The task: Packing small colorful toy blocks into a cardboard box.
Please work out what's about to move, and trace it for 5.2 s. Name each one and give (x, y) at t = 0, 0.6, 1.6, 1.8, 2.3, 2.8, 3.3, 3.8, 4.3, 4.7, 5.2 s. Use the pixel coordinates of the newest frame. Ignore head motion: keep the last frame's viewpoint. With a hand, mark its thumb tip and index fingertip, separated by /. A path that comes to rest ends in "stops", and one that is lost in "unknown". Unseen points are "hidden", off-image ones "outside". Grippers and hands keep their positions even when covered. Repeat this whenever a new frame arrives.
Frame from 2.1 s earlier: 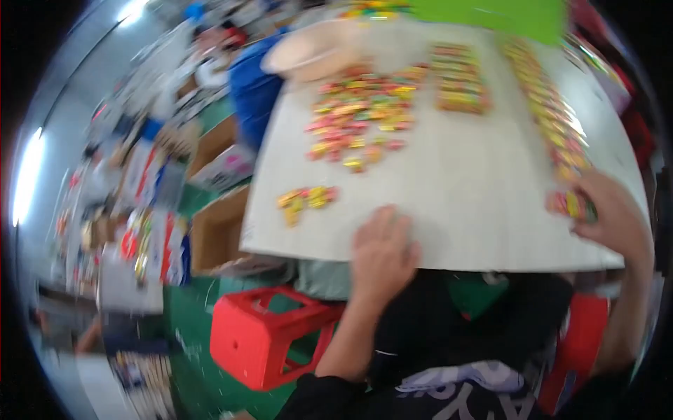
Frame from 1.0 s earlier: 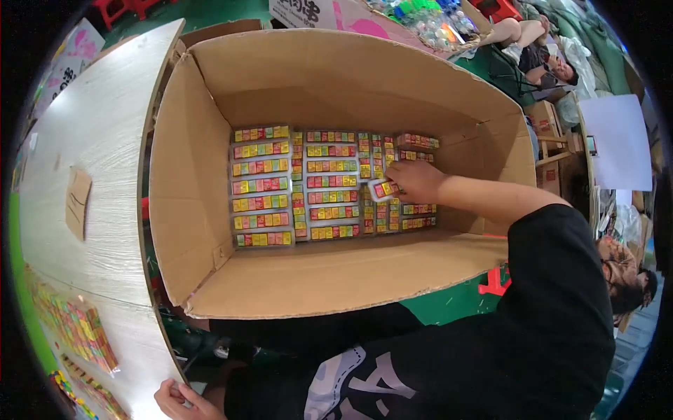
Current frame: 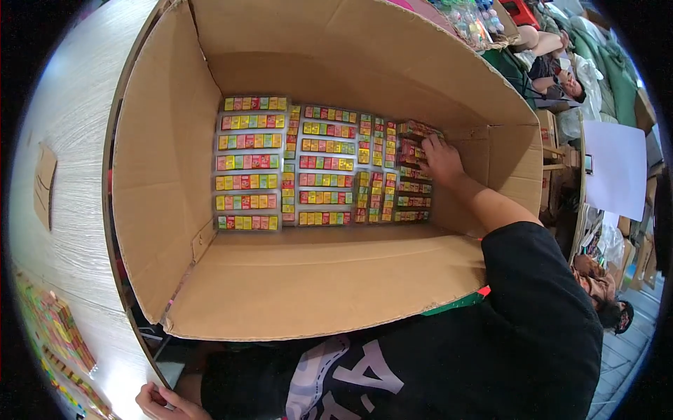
clear tray of colorful blocks: (100, 416) (100, 416) (100, 416) (100, 416) (84, 374) (87, 385) (91, 379) (101, 395) (108, 417) (512, 104) (433, 153)
left hand: (159, 382)/(152, 384) (162, 381)/(153, 383) outside (106, 411)/(106, 417) (98, 390)/(93, 393) (97, 385)/(92, 395) (100, 391)/(96, 394) (102, 392)/(98, 387) outside/(127, 409) (156, 399)/(153, 386) (135, 344)/(137, 336)
right hand: (425, 165)/(426, 146) (424, 156)/(429, 140) outside (74, 369)/(68, 362) (68, 340)/(56, 322) (72, 360)/(58, 347) (76, 346)/(63, 321) (85, 375)/(84, 368) (74, 389)/(67, 369) (564, 107)/(534, 81) (449, 156)/(450, 150)

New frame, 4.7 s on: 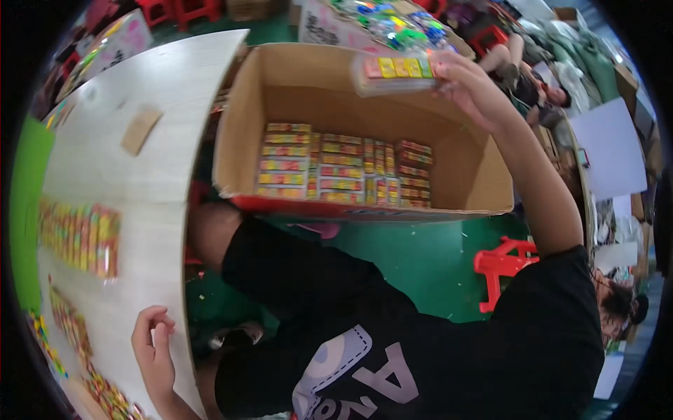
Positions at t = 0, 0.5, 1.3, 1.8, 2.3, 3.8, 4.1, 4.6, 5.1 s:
clear tray of colorful blocks: (397, 71) (419, 164) (419, 182) (419, 186) (409, 173) stops
left hand: (161, 323)/(164, 312) (165, 266)/(169, 262) (165, 274)/(168, 271) (165, 277)/(169, 275) (167, 274)/(169, 271) (164, 274)/(165, 274) (164, 275)/(164, 274) (160, 283)/(158, 276) (164, 274)/(163, 271)
right hand: (441, 65)/(427, 63) (432, 163)/(434, 160) (430, 179)/(432, 177) (435, 175)/(440, 173) (412, 180)/(408, 167) (411, 188)/(402, 180) (411, 184)/(405, 176) stops

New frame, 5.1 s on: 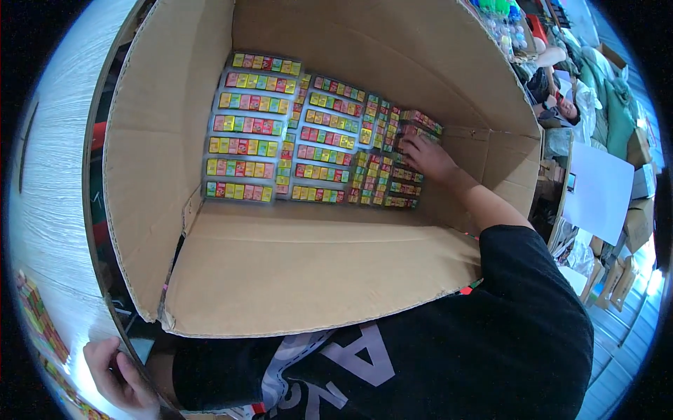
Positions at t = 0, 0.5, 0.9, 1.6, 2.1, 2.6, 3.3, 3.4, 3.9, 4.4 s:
clear tray of colorful blocks: (46, 328) (46, 328) (46, 328) (46, 328) (46, 328) (51, 297) (135, 374) (184, 339) (380, 109) (369, 91)
left hand: (114, 350)/(110, 339) (115, 352)/(112, 340) (116, 351)/(113, 339) (136, 342)/(127, 333) (68, 357)/(60, 349) (67, 331)/(60, 322) (178, 401)/(172, 344) (237, 373)/(210, 300) (388, 178)/(326, 157) (364, 136)/(304, 128)
right hand: (408, 161)/(402, 143) (410, 159)/(410, 142) (412, 158)/(412, 144) (412, 103)/(411, 101) unknown

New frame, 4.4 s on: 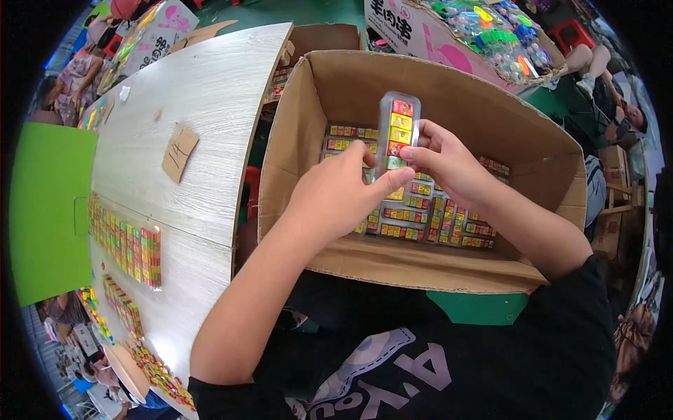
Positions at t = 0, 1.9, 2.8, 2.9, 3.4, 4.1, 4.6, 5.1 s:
clear tray of colorful blocks: (151, 257) (151, 257) (171, 241) (171, 243) (171, 266) (274, 203) (370, 158) (391, 172)
left hand: (393, 172)/(367, 172) (182, 306)/(171, 293) (167, 267)/(161, 265) (168, 269)/(162, 265) (179, 293)/(182, 277) (298, 219)/(307, 214) (385, 180)/(369, 176) (310, 214)/(286, 178)
right hand: (402, 149)/(397, 134) (416, 148)/(418, 146) (168, 221)/(179, 201) (169, 224)/(181, 208) (167, 243)/(169, 223) (281, 163)/(271, 123) (378, 149)/(364, 136) (396, 170)/(389, 157)

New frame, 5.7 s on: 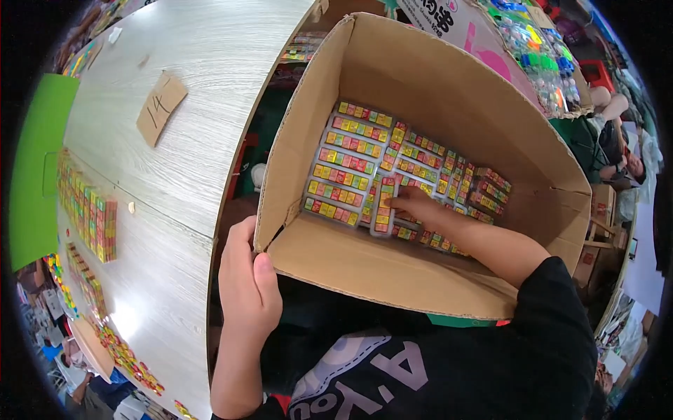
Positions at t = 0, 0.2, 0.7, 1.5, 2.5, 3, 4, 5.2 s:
clear tray of colorful blocks: (106, 231) (106, 231) (106, 231) (124, 205) (469, 132) (448, 152) (431, 146) hidden
left hand: (264, 249)/(259, 216) (267, 250)/(266, 218) (300, 284)/(270, 238) (117, 227)/(114, 230) (325, 213)/(299, 159) (285, 200)/(271, 159) (288, 205)/(273, 164) (117, 287)/(106, 280)
right hand: (383, 201)/(385, 199) (381, 199)/(383, 195) (387, 190)/(386, 194) (114, 190)/(123, 147) (530, 123)/(509, 97) (464, 155)/(468, 152) (445, 149)/(448, 147) (466, 161)/(468, 165)

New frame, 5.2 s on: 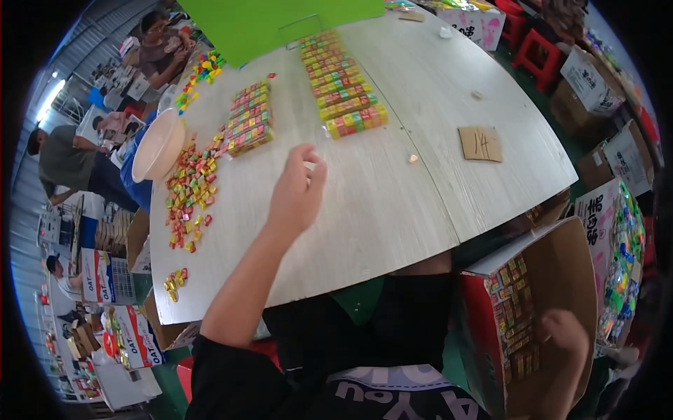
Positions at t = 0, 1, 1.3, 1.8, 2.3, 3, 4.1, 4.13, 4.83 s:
clear tray of colorful blocks: (356, 123) (371, 142) (420, 157) (557, 308) (510, 320) (509, 309) hidden hidden hidden
clear tray of colorful blocks: (349, 107) (349, 107) (349, 107) (349, 107) (349, 107) (349, 107) (349, 107) (349, 107) (398, 141)
left hand: (326, 168)/(316, 151) (343, 156)/(333, 144) (380, 164)/(372, 150) (522, 270)/(539, 236) (488, 259)/(496, 240) (489, 259)/(496, 241) (312, 131)/(299, 129) (317, 126)/(304, 125) (365, 145)/(356, 133)
right hand: (545, 321)/(542, 325) (385, 133)/(399, 140) (440, 155)/(453, 152) (568, 319)/(566, 311) (513, 332)/(515, 330) (510, 319)/(512, 323) (434, 140)/(440, 138) (424, 126)/(433, 124) (434, 137)/(434, 143)

